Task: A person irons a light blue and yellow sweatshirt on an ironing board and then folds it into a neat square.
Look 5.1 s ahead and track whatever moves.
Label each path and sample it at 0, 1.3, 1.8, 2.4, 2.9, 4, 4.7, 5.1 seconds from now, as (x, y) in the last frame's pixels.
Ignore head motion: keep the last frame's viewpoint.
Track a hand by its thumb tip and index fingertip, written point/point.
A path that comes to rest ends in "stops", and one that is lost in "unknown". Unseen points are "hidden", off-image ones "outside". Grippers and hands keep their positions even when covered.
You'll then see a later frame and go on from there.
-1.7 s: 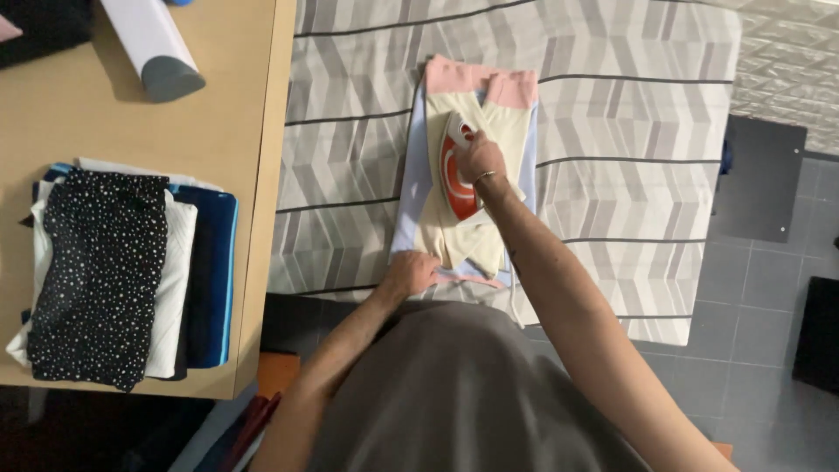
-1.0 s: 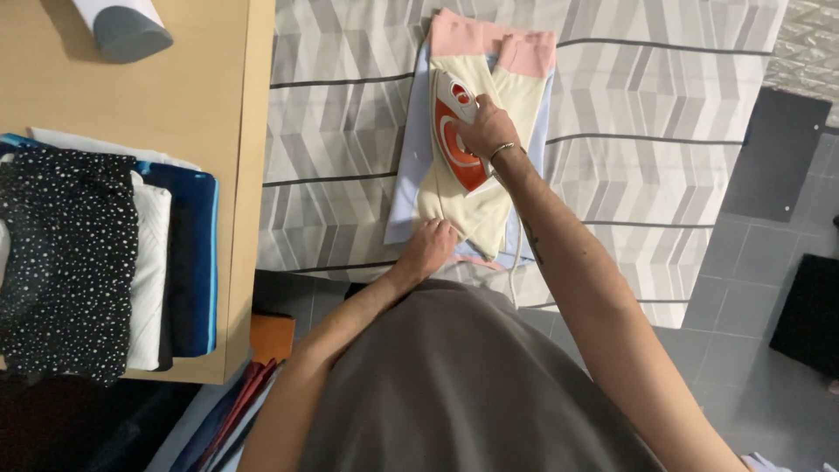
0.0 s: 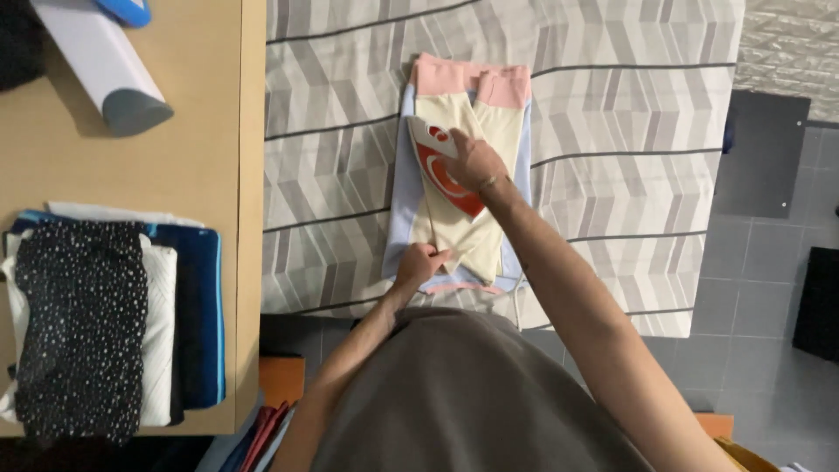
red and white iron: (446, 165) (466, 188) (470, 215) (477, 272) (494, 205) (473, 197) (469, 269) (501, 279)
left hand: (451, 256)/(439, 266) (451, 261)/(441, 271) (443, 272)/(444, 268) (421, 243)/(436, 231) (456, 260)/(454, 253) (444, 275)/(454, 263) (381, 279)/(391, 273) (385, 273)/(377, 258)
right hand: (438, 158)/(450, 133) (456, 186)/(468, 157) (461, 234)/(450, 200) (474, 296)/(447, 268) (488, 192)/(502, 171) (468, 202)/(460, 166) (463, 281)/(438, 249) (512, 288)/(514, 260)

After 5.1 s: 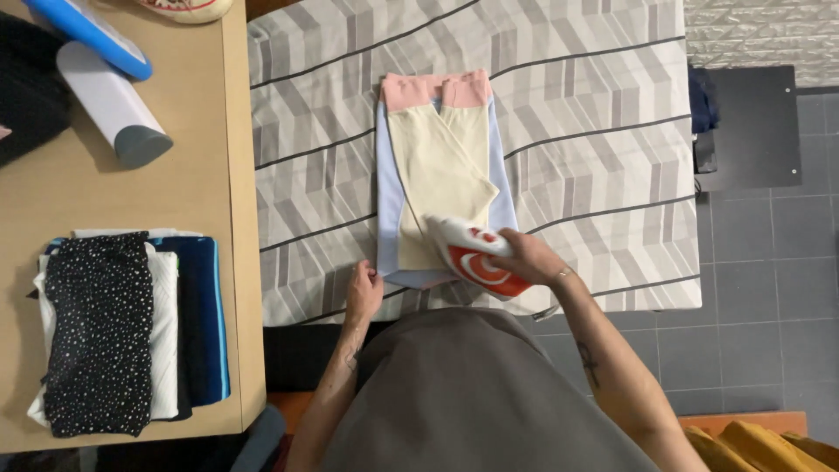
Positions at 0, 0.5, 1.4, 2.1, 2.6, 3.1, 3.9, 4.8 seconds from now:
red and white iron: (477, 257) (642, 206) (625, 245) stops
light blue and yellow sweatshirt: (440, 178) (440, 178) (440, 178) (440, 178) (443, 187) (444, 197) (445, 219) (448, 215)
left hand: (377, 275)/(369, 262) (388, 269)/(375, 265) (374, 265)/(368, 263) (381, 126)/(370, 123) (406, 94)/(384, 91) (400, 145)/(398, 133) (400, 211)/(403, 209) (402, 175)/(378, 154)
right hand: (490, 265)/(491, 240) (632, 228)/(649, 221) (599, 253)/(616, 253) (497, 139)/(510, 130) (477, 101)/(497, 95) (498, 146)/(491, 137) (484, 199)/(484, 194) (487, 162)/(501, 145)

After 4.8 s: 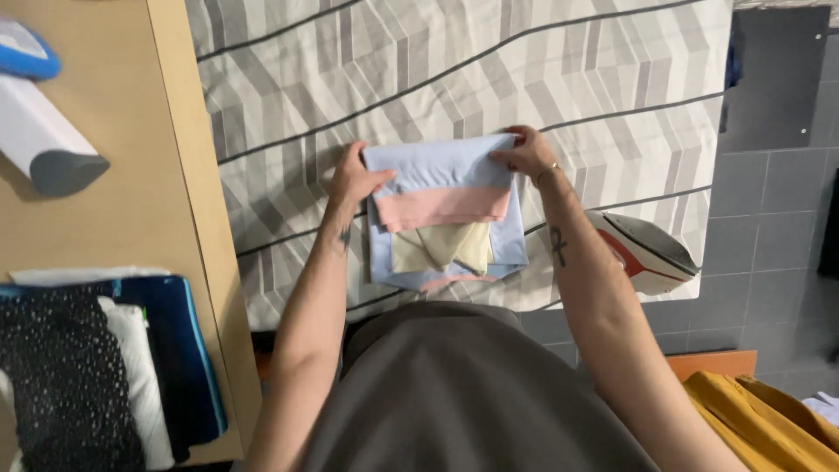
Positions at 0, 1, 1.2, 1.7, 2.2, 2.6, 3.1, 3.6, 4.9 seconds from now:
light blue and yellow sweatshirt: (444, 212) (448, 279) (450, 278) (445, 282) (445, 282) (445, 282) (445, 282) (448, 284) outside
left hand: (394, 175)/(362, 145) (394, 310)/(390, 305) (393, 311)/(391, 309) (438, 289)/(427, 252) (436, 313)/(418, 261) (403, 334)/(401, 272) (383, 321)/(345, 283) (404, 273)/(379, 238) outside
right hand: (490, 155)/(506, 131) (503, 313)/(509, 307) (516, 300)/(519, 295) (447, 296)/(453, 250) (450, 324)/(456, 264) (479, 326)/(486, 266) (541, 321)/(565, 300) (497, 264)/(513, 241) (21, 312)/(7, 309)

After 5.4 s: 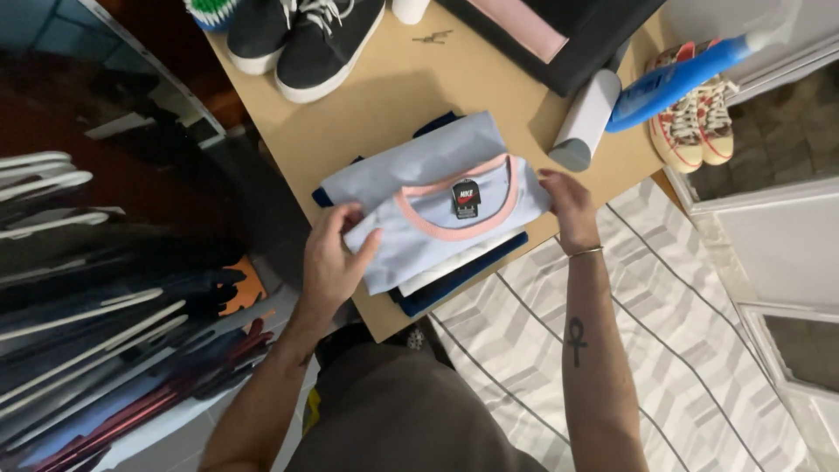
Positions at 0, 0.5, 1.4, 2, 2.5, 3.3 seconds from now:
left hand: (382, 231)/(359, 207) (381, 229)/(364, 226) (415, 234)/(422, 203) (433, 252)/(406, 199) (288, 297)/(286, 293) (317, 448)/(319, 441)
right hand: (548, 177)/(544, 172) (548, 178)/(562, 170) (471, 165)/(466, 164) (460, 194)/(481, 139) (504, 326)/(499, 338) (443, 382)/(451, 391)

